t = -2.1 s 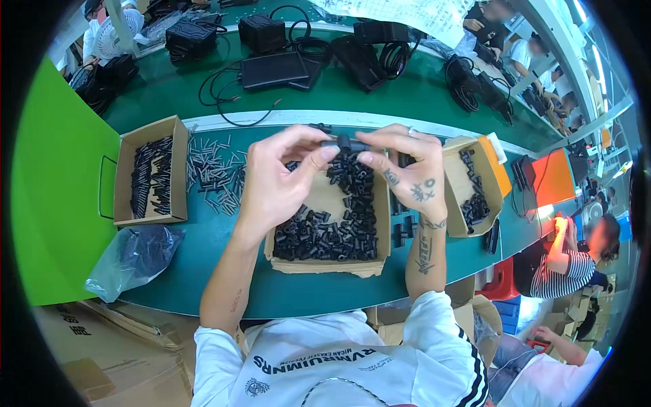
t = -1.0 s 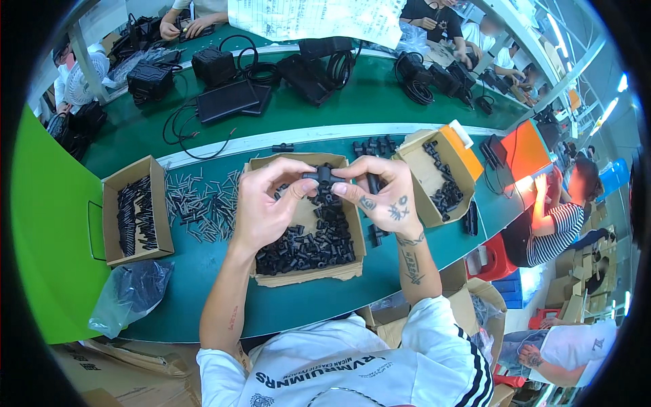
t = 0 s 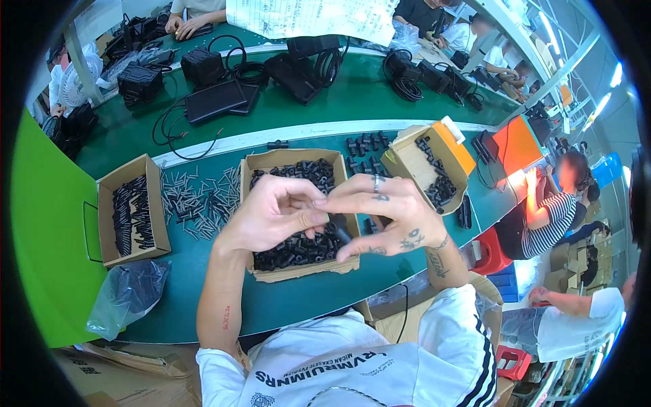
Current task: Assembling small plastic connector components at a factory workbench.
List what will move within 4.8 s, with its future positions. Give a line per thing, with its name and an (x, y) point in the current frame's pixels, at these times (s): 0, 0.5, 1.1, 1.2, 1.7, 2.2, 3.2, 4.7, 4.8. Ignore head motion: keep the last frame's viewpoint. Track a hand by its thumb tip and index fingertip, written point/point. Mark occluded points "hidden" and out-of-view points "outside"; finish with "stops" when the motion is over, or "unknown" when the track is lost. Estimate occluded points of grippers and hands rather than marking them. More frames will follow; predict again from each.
black T-shaped plastic connector: (337, 223) (343, 209) (332, 209) (331, 211) (413, 189) (407, 198) stops
left hand: (326, 218)/(325, 210) (334, 179)/(345, 188) (317, 172)/(337, 199) (319, 174)/(339, 200) (346, 183)/(338, 181) (345, 206)/(339, 210) (345, 210)/(338, 215) (305, 171)/(323, 162) (303, 171)/(321, 162)
right hand: (344, 257)/(322, 205) (333, 240)/(339, 180) (332, 237)/(333, 207) (341, 238)/(342, 208) (420, 208)/(420, 179) (415, 206)/(415, 196) (412, 205)/(410, 195) (311, 172)/(310, 171) (308, 173)/(307, 170)

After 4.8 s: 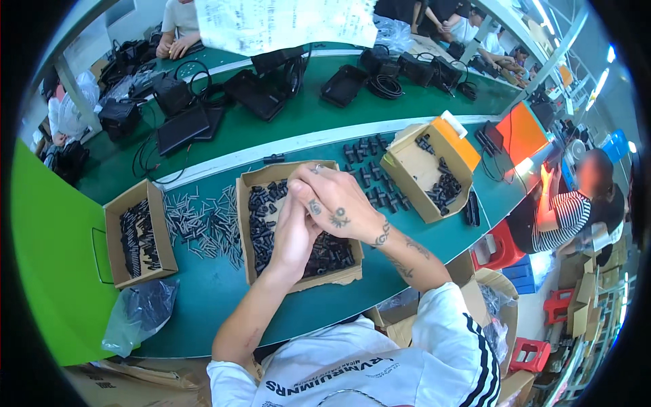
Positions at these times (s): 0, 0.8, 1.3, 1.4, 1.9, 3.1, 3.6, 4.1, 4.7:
black T-shaped plastic connector: hidden (278, 197) (281, 189) (282, 190) (296, 196) hidden hidden hidden hidden
black plastic case shell with green logo: (254, 95) (254, 95) (237, 97) (233, 104) (310, 149) (271, 284) (286, 339) (287, 341) (330, 308)
black plastic case shell with green logo: (344, 85) (344, 85) (344, 85) (344, 85) (344, 85) (321, 82) (296, 191) (296, 195) (301, 233)
left hand: (294, 185)/(314, 173) (269, 182)/(283, 185) (267, 182)/(275, 174) (269, 182)/(278, 175) (299, 196)/(298, 185) (288, 327)/(240, 271) (296, 375)/(284, 315) (305, 365)/(294, 317) (334, 335)/(347, 291)
right hand: (297, 188)/(299, 184) (274, 164)/(265, 148) (248, 117)/(253, 105) (249, 117)/(254, 106) (345, 190)/(343, 175) (316, 106)/(323, 98) (319, 246)/(317, 237) (333, 227)/(333, 220) (391, 250)/(385, 231)

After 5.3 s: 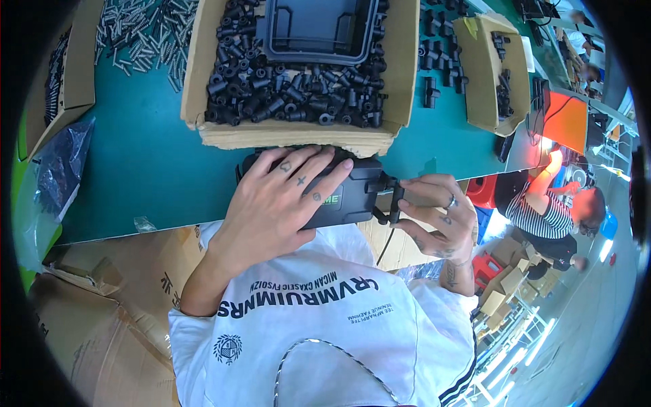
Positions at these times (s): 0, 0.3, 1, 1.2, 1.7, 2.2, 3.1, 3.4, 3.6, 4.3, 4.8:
black T-shaped plastic connector: (395, 201) (392, 201) (391, 202) (388, 198) (387, 200) (419, 244) hidden hidden hidden hidden hidden
black plastic case shell with green logo: (317, 190) (316, 191) (314, 192) (312, 190) (312, 190) (331, 222) hidden hidden hidden hidden hidden
black plastic case shell with green logo: (320, 22) (320, 22) (320, 22) (320, 22) (320, 22) (320, 22) (320, 22) (320, 22) (320, 22) outside outside
left hand: (307, 221)/(350, 165) (310, 222)/(352, 165) (311, 222)/(354, 164) (310, 223)/(353, 163) (310, 224)/(352, 164) (325, 261)/(368, 203) (286, 74)/(290, 48) (284, 97)/(291, 70) (277, 103)/(287, 76) (285, 37)/(291, 10) outside
right hand: (398, 228)/(403, 207) (394, 230)/(400, 206) (390, 230)/(399, 202) (390, 230)/(395, 200) (392, 215)/(392, 199) (404, 263)/(420, 208) unknown

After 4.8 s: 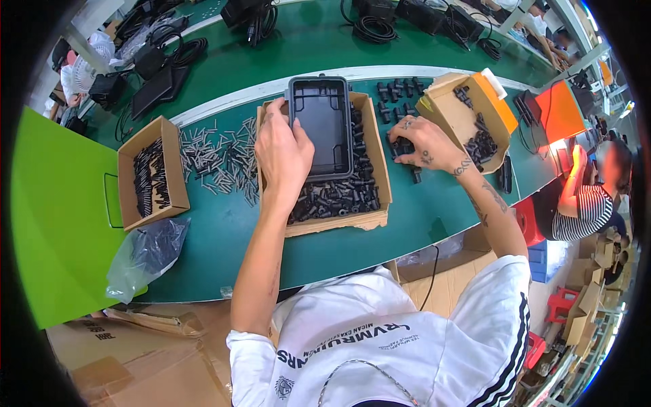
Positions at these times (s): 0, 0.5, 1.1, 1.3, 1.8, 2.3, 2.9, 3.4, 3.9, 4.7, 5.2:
black T-shaped plastic connector: (399, 149) (425, 172) (431, 217) (414, 235) (396, 261) (384, 259) (389, 260) (392, 260) (391, 260) (387, 254) (388, 263)
black plastic case shell with green logo: (320, 128) (286, 165) (341, 258) (339, 256) stops
left hand: (295, 123)/(283, 101) (273, 225)/(275, 216) (359, 290)/(366, 283) (383, 257)/(378, 242) (393, 241)/(394, 245) (372, 237)/(388, 245) (380, 236)/(384, 249) (388, 237)/(387, 249) (373, 231)/(391, 248) (370, 230)/(381, 246) (375, 236)/(388, 251)
right hand: (402, 163)/(398, 140) (423, 185)/(430, 159) (430, 235)/(438, 202) (418, 254)/(423, 229) (403, 282)/(401, 263) (393, 281)/(387, 256) (394, 278)/(391, 261) (396, 286)/(391, 262) (395, 282)/(396, 255) (392, 270)/(387, 256) (393, 282)/(389, 249)

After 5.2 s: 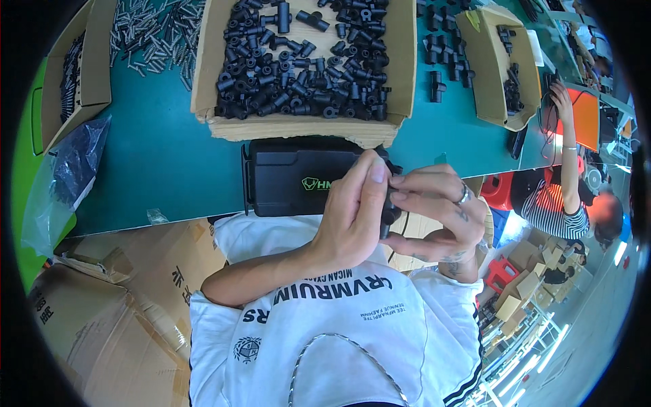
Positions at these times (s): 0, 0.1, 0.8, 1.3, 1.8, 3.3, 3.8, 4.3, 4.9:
black T-shaped plastic connector: (389, 212) (391, 216) (400, 196) (401, 196) (403, 196) (396, 188) hidden hidden hidden
black plastic case shell with green logo: (312, 179) (311, 178) (311, 179) (308, 178) (304, 178) (308, 177) outside hidden hidden
left hand: (377, 165)/(385, 188) (384, 174)/(387, 192) (346, 217)/(371, 162) (347, 211)/(378, 162) (348, 209)/(379, 164) (352, 198)/(374, 163) (398, 185)/(429, 137) (341, 97)/(359, 52) (347, 97)/(360, 64)
right hand: (383, 235)/(396, 193) (388, 238)/(401, 204) (401, 223)/(402, 192) (400, 219)/(403, 193) (398, 225)/(403, 194) (392, 221)/(407, 162) (457, 77)/(511, 36) unknown

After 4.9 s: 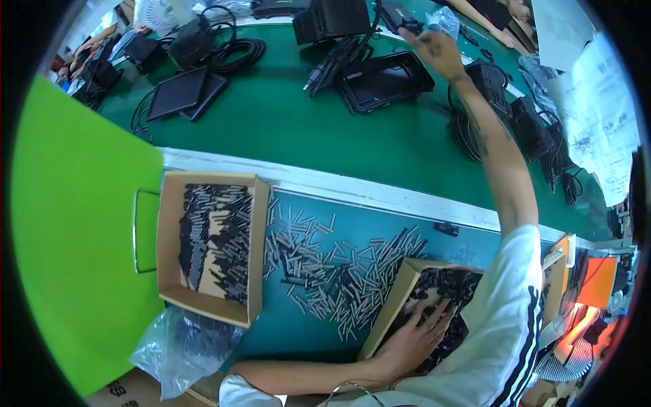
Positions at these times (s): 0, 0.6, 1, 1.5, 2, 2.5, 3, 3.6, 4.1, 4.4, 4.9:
black T-shaped plastic connector: (484, 336) (484, 336) (484, 336) (484, 336) (485, 333) (456, 396) (449, 393) (449, 391) (448, 390) (447, 402) hidden
black plastic case shell with green logo: (384, 81) (472, 197) outside (399, 385) (403, 385) (406, 385) (407, 384) (407, 384) (407, 382) (410, 394) (475, 167)
left hand: (430, 347)/(444, 322) (453, 363)/(471, 349) outside (389, 404)/(418, 387) (394, 399)/(425, 384) (397, 399)/(428, 384) (394, 399)/(427, 384) (391, 399)/(429, 384) (395, 396)/(429, 382) outside/(426, 398) (433, 342)/(444, 329)
right hand: (403, 47)/(415, 48) (492, 201)/(492, 187) outside/(428, 404) (480, 346)/(490, 337) (482, 344)/(488, 331) (449, 406)/(461, 395) (443, 404)/(453, 393) (443, 397)/(451, 391) (444, 400)/(454, 389) outside/(460, 391) (509, 205)/(522, 200)

